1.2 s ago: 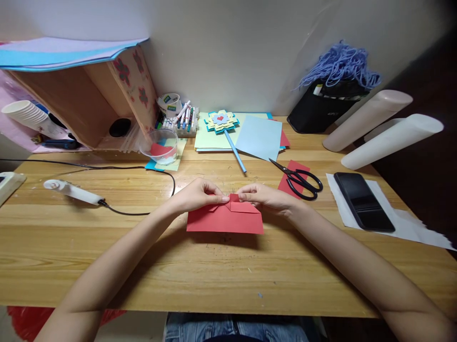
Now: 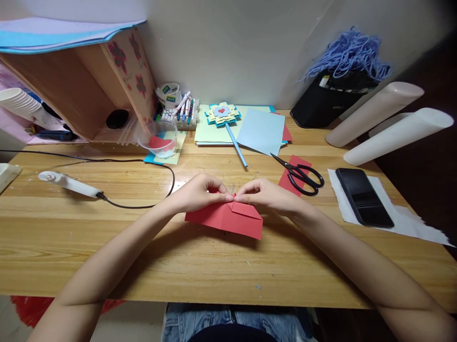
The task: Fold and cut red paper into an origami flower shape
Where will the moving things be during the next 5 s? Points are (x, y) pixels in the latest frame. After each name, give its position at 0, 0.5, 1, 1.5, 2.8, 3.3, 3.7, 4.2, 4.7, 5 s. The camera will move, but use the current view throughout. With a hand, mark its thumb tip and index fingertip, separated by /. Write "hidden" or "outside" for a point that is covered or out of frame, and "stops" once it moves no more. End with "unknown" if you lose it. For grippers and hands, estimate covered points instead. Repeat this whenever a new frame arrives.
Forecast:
creased red paper sheet: (225, 216) (225, 214) (224, 209) (227, 210) (234, 201) (236, 204) (236, 205) (235, 207) stops
left hand: (234, 199)/(227, 204) (234, 200)/(229, 203) (233, 194)/(229, 198) (234, 193)/(231, 199) (234, 192)/(230, 179) (227, 184)/(225, 192) (228, 189)/(225, 193) (231, 191)/(226, 192) (235, 193)/(230, 191) (234, 198)/(229, 195)
right hand: (235, 200)/(236, 207) (237, 197)/(235, 202) (235, 196)/(234, 199) (235, 197)/(237, 201) (233, 188)/(234, 190) (232, 191)/(238, 195) (232, 191)/(236, 196) (232, 191)/(233, 197) stops

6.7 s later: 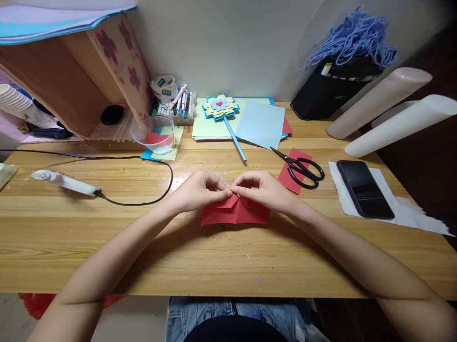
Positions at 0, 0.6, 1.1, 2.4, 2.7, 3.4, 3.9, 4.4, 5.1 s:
creased red paper sheet: (236, 209) (234, 207) (233, 206) (235, 208) (238, 207) (238, 210) (234, 188) (229, 198) (234, 207)
left hand: (232, 194)/(227, 201) (228, 193)/(226, 199) (230, 189)/(225, 198) (227, 194)/(225, 201) (231, 192)/(229, 196) (234, 195)/(231, 202) (225, 174)/(220, 180) (233, 182)/(226, 191) (231, 179)/(229, 188)
right hand: (231, 190)/(232, 194) (231, 194)/(232, 197) (232, 193)/(232, 197) (233, 193)/(231, 197) (233, 189)/(234, 194) (236, 191)/(237, 196) (240, 177)/(240, 180) (237, 181)/(237, 180) (241, 184)/(229, 179)

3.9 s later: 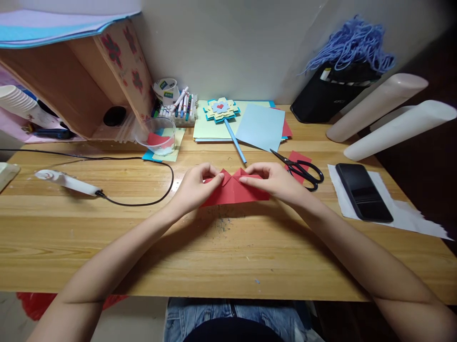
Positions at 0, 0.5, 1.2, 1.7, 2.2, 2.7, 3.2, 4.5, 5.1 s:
creased red paper sheet: (234, 189) (229, 199) (234, 208) (229, 194) (227, 197) (225, 197) (225, 202) (233, 204) (232, 180)
left hand: (225, 176)/(220, 182) (233, 183)/(226, 192) (231, 180)/(229, 189) (231, 179)/(228, 176) (232, 179)/(230, 177) (232, 177)/(229, 179) (236, 181)/(228, 187) (232, 187)/(221, 188) (224, 186)/(221, 171)
right hand: (240, 179)/(240, 182) (237, 183)/(237, 181) (241, 186)/(229, 180) (248, 175)/(230, 167) (234, 181)/(240, 188) (232, 188)/(243, 191) (234, 181)/(238, 184) (239, 176)/(247, 188) (237, 178)/(242, 179)

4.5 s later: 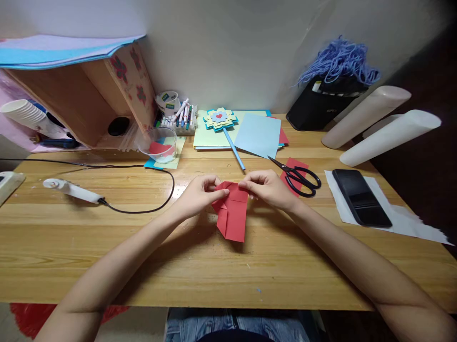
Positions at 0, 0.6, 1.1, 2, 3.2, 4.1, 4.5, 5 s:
creased red paper sheet: (232, 210) (231, 187) (225, 179) (226, 175) (229, 176) (230, 176) (223, 179) (226, 190)
left hand: (231, 193)/(221, 195) (224, 193)/(221, 178) (226, 188)/(225, 181) (219, 178)/(220, 176) (210, 173)/(205, 179) (215, 189)/(218, 186) (200, 203)/(219, 196) (207, 207)/(222, 200)
right hand: (237, 183)/(246, 194) (236, 185)/(241, 185) (234, 181)/(234, 183) (234, 186)/(233, 173) (243, 178)/(241, 180) (247, 176)/(245, 174) (243, 180)/(242, 180) (253, 198)/(237, 193)

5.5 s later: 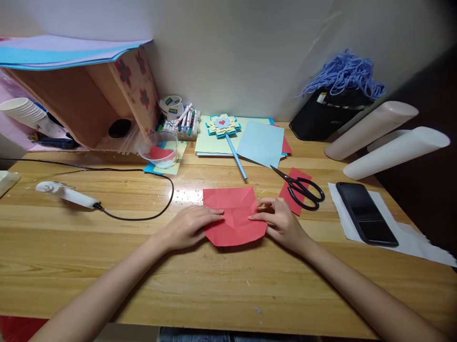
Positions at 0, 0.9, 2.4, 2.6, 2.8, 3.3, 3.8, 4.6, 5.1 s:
creased red paper sheet: (233, 217) (231, 209) (231, 211) (230, 210) (230, 208) (229, 210) (230, 217) (220, 189) (220, 195)
left hand: (210, 228)/(226, 220) (209, 207)/(212, 214) (209, 203)/(206, 203) (208, 202)/(204, 195) (206, 201)/(205, 189) (207, 202)/(204, 192) (209, 213)/(211, 211) (212, 171)/(211, 181) (219, 173)/(215, 184)
right hand: (261, 218)/(251, 219) (259, 205)/(256, 201) (256, 204)/(258, 205) (254, 201)/(259, 202) (256, 198)/(259, 190) (253, 204)/(255, 200) (253, 201)/(252, 204) (224, 186)/(224, 191) (240, 169)/(238, 173)

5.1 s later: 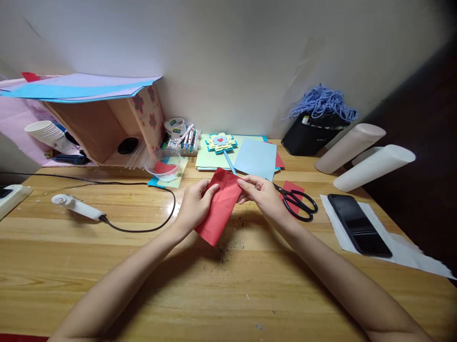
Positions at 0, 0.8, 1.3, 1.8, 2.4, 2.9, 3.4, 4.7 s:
creased red paper sheet: (218, 206) (219, 236) (211, 212) (224, 184) (225, 182) (225, 180) (226, 181) (223, 191)
left hand: (218, 186)/(214, 196) (220, 210)/(219, 216) (210, 188)/(203, 199) (206, 184)/(214, 184) (209, 175)/(216, 182) (214, 183)/(215, 180) (221, 192)/(218, 177) (199, 168)/(208, 164)
right hand: (235, 182)/(234, 186) (219, 217)/(224, 230) (235, 198)/(240, 207) (245, 185)/(248, 198) (244, 180)/(249, 176) (243, 182)/(241, 175) (246, 179)/(242, 179) (253, 193)/(246, 201)

